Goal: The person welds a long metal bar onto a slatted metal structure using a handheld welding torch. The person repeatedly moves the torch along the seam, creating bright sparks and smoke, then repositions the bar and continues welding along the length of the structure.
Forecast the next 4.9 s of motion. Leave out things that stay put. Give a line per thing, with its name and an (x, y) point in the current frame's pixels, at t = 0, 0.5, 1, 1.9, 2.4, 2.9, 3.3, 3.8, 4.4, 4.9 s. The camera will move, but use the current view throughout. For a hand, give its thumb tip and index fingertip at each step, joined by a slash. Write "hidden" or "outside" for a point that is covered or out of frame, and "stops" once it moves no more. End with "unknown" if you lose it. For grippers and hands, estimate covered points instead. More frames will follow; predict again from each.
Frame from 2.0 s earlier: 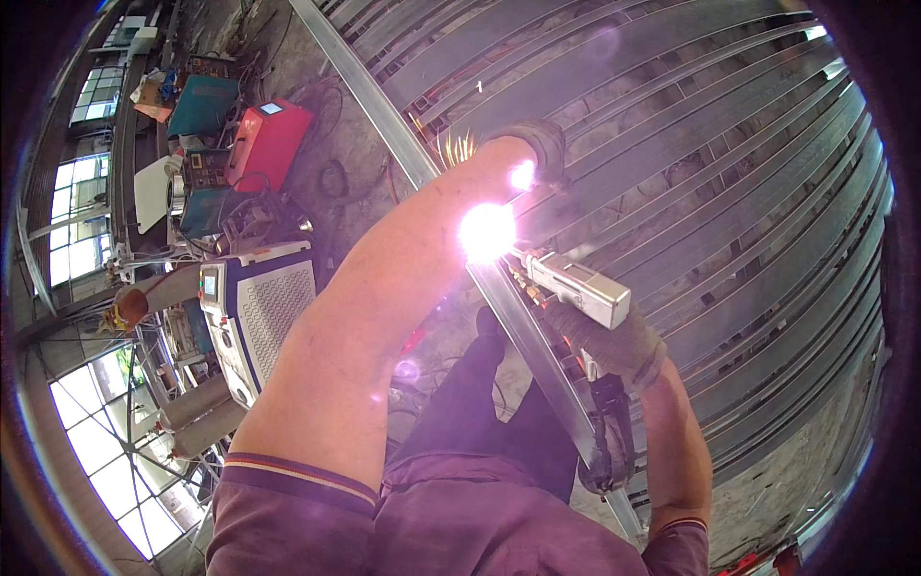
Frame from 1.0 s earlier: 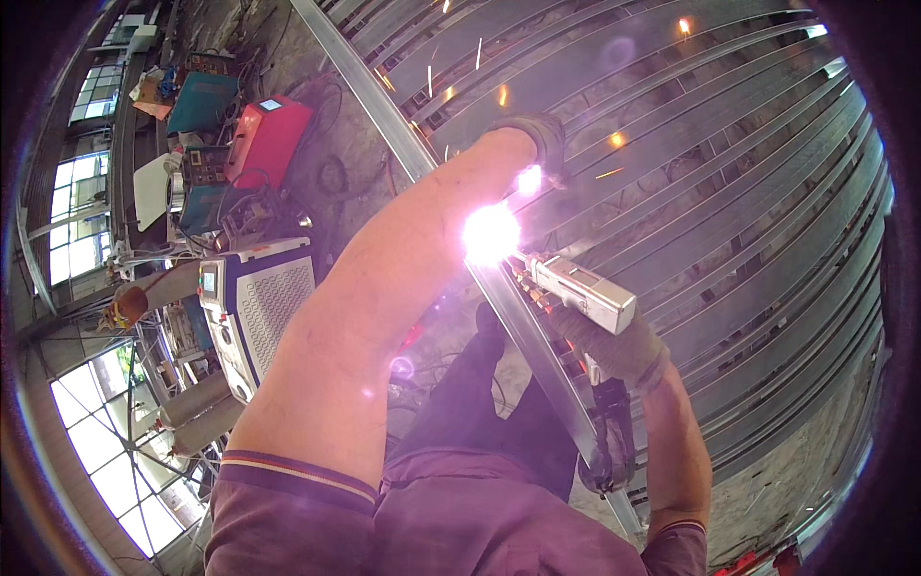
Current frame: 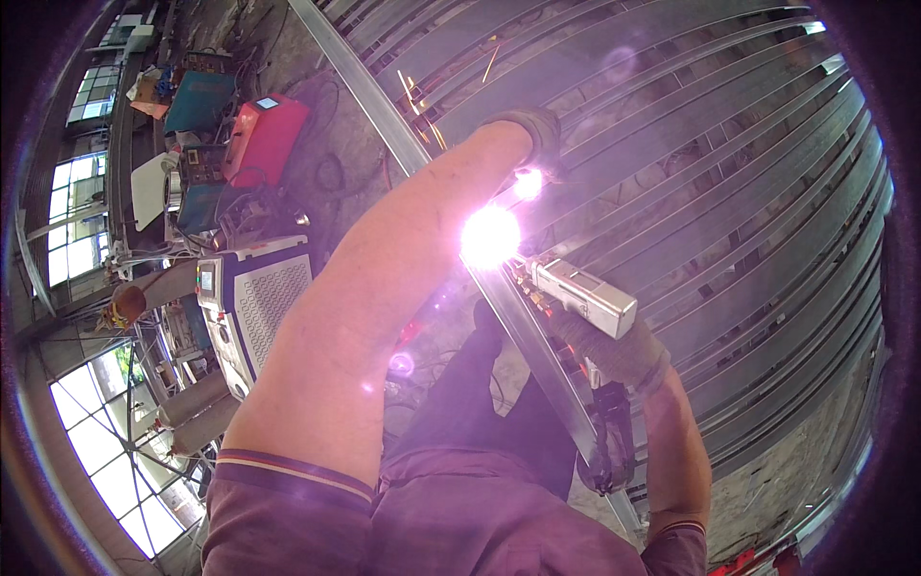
silver handheld laser welding torch: (584, 295) (588, 300) (590, 306) (591, 317) (595, 332) (619, 342) (600, 262) (621, 277) (629, 252) (606, 251)
left hand: (549, 175)/(525, 163) (561, 180)/(532, 169) (559, 185)/(530, 171) (559, 175)/(536, 163) (419, 86)/(373, 90) (422, 92)/(379, 86) (417, 95)/(378, 87) (444, 94)/(395, 83) (433, 75)/(412, 59) (429, 81)/(409, 63)
right hand: (558, 317)/(556, 296) (565, 325)/(563, 299) (568, 331)/(565, 306) (573, 343)/(569, 323) (569, 365)/(572, 342) (594, 382)/(600, 349) (572, 294)/(571, 275) (592, 304)/(599, 286) (598, 281)/(596, 268) (586, 272)/(584, 269)

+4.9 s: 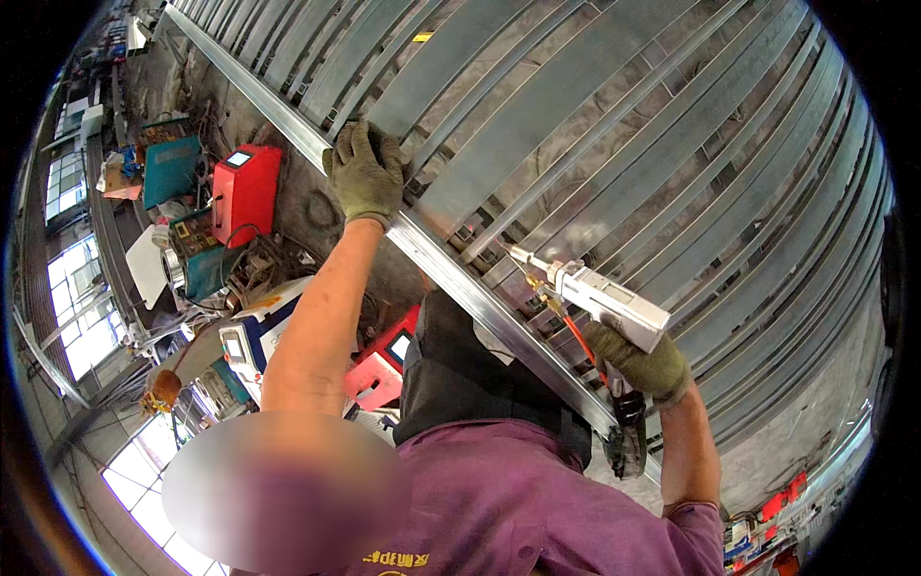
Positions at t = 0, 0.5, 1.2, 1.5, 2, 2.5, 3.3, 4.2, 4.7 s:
silver handheld laser welding torch: (607, 302) (579, 317) (566, 305) (558, 304) (555, 306) (558, 305) (565, 309) (580, 323) (519, 243)
left hand: (392, 140)/(365, 124) (429, 141)/(406, 123) (529, 195)/(515, 188) (530, 196)/(514, 186) (525, 199)/(510, 190) (528, 194)/(509, 185) (529, 192)/(510, 187) (488, 150)/(472, 137) (491, 156)/(469, 137)
right hand: (591, 331)/(589, 320) (554, 352)/(561, 320) (542, 340)/(548, 312) (535, 342)/(537, 303) (531, 343)/(534, 310) (541, 336)/(541, 311) (554, 340)/(553, 314) (544, 356)/(554, 334) (495, 276)/(499, 257)

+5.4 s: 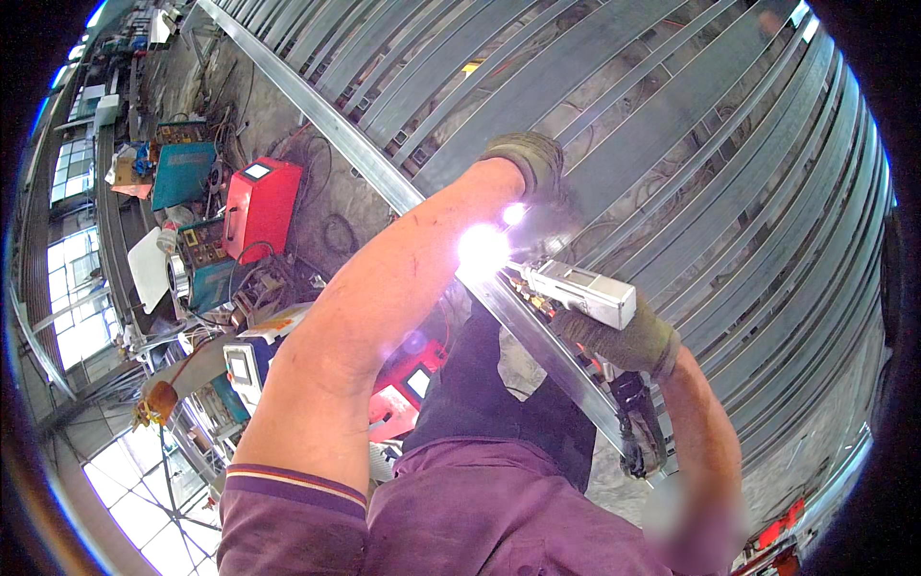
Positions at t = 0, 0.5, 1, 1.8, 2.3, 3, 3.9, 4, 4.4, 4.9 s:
silver handheld laser welding torch: (581, 291) (582, 294) (586, 295) (590, 301) (593, 305) (596, 308) (602, 313) (602, 314) (604, 319) (608, 325)
left hand: (565, 200)/(535, 176) (555, 203)/(539, 177) (567, 205)/(534, 180) (566, 205)/(535, 180) (554, 202)/(537, 181) (554, 202)/(535, 179) (559, 198)/(527, 187) (561, 195)/(529, 187) (553, 199)/(523, 190) (560, 202)/(525, 196)
right hand: (562, 331)/(556, 297) (561, 328)/(556, 294) (562, 330)/(558, 295) (575, 331)/(571, 304) (584, 337)/(581, 312) (583, 341)/(584, 317) (588, 348)/(589, 327) (588, 348)/(588, 327) (589, 351)/(590, 330) (595, 355)/(596, 335)

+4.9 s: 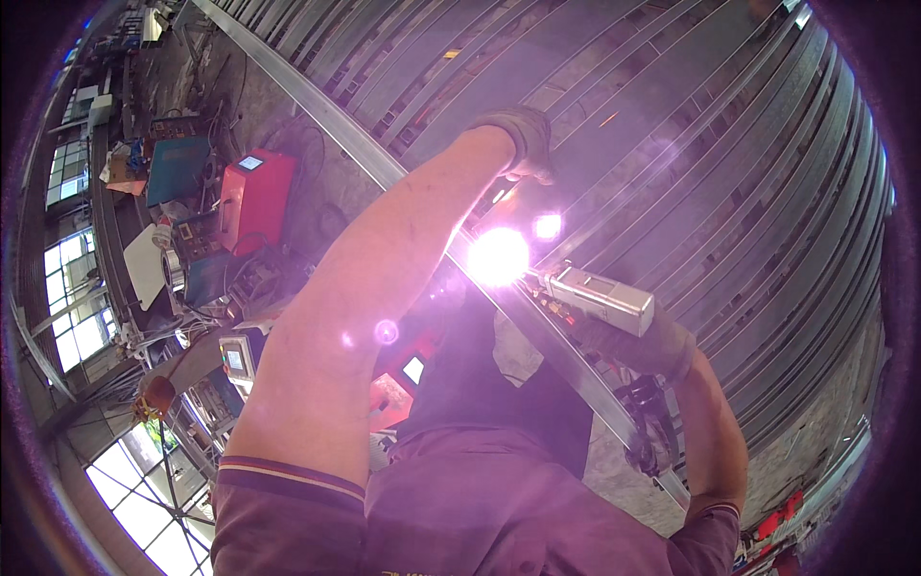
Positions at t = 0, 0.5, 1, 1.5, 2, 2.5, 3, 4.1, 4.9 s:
silver handheld laser welding torch: (600, 300) (603, 306) (642, 336) (593, 246) (545, 231) (538, 235) (537, 239) (546, 248) (563, 264)
left hand: (548, 178)/(512, 172) (542, 176)/(514, 173) (541, 139)/(511, 127) (536, 129)/(516, 111) (536, 142)/(523, 128) (518, 138)/(520, 131) (523, 136)/(522, 130) (527, 139)/(523, 133) (516, 140)/(521, 138)
right hand: (587, 331)/(588, 311) (585, 335)/(586, 317) (617, 374)/(620, 358) (567, 277)/(568, 256) (524, 263)/(523, 245) (513, 269)/(519, 251) (516, 273)/(518, 255) (528, 282)/(533, 261) (550, 300)/(550, 279)

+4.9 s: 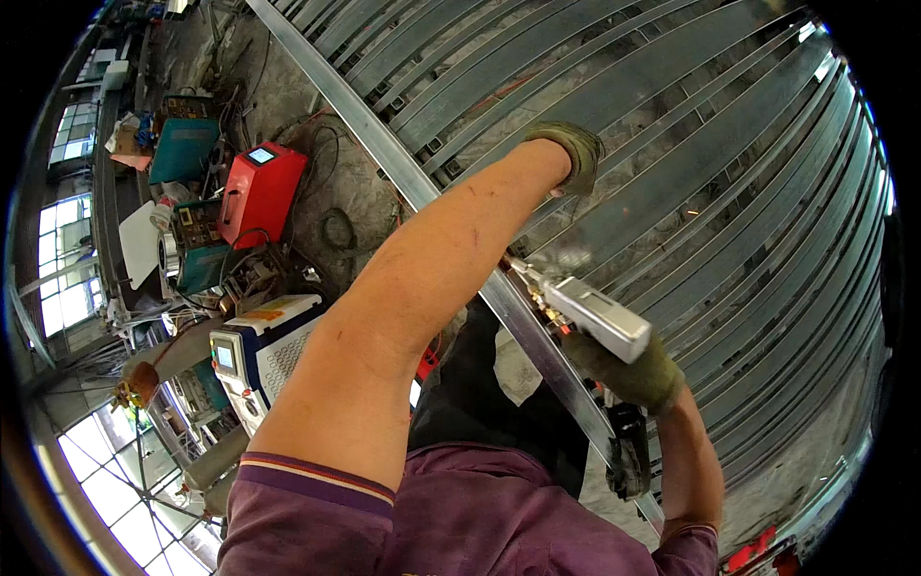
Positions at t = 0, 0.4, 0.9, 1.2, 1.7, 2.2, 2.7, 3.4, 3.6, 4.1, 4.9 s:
silver handheld laser welding torch: (594, 315) (672, 340) (582, 357) (580, 329) (577, 230) (601, 243) (566, 223) (549, 230) stops
left hand: (557, 182)/(559, 180) (510, 132)/(490, 130) (323, 176)/(321, 174) (306, 167)/(302, 171) (444, 132)/(427, 136) (524, 155)/(508, 151) (529, 161)/(519, 152) stops
right hand: (579, 350)/(578, 327) (643, 370)/(645, 363) (550, 388)/(563, 376) (538, 359)/(554, 338) (548, 259)/(553, 230) (572, 274)/(573, 255) (534, 253)/(539, 227) (523, 262)/(525, 233) (521, 264)/(522, 232) (521, 269)/(525, 239) (527, 265)/(527, 238)

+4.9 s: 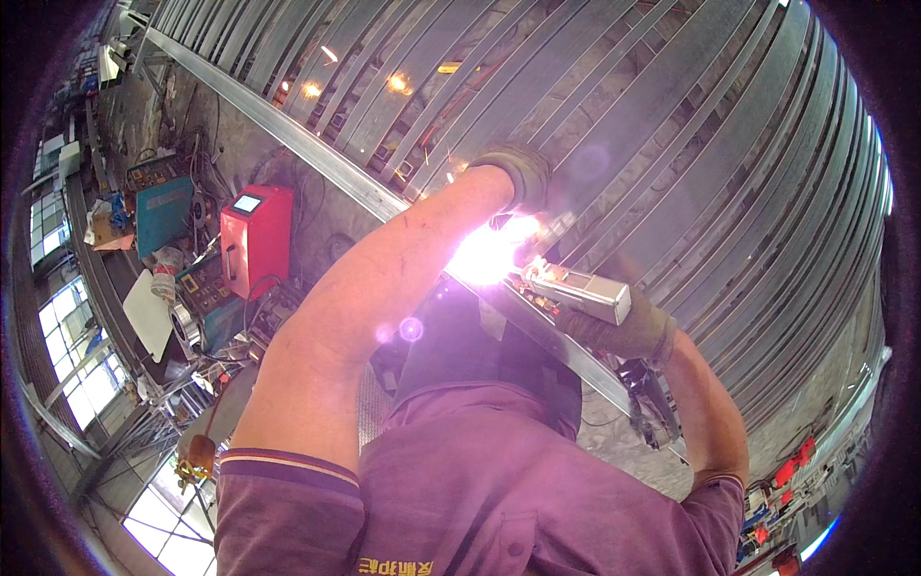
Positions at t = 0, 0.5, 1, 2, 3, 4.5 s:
silver handheld laser welding torch: (578, 291) (581, 294) (584, 296) (588, 299) (592, 304) (596, 310)
right hand: (565, 325)/(557, 291) (572, 327)/(568, 300) (572, 331)/(567, 301) (579, 334)/(574, 305) (582, 337)/(579, 309) (580, 339)/(578, 313)

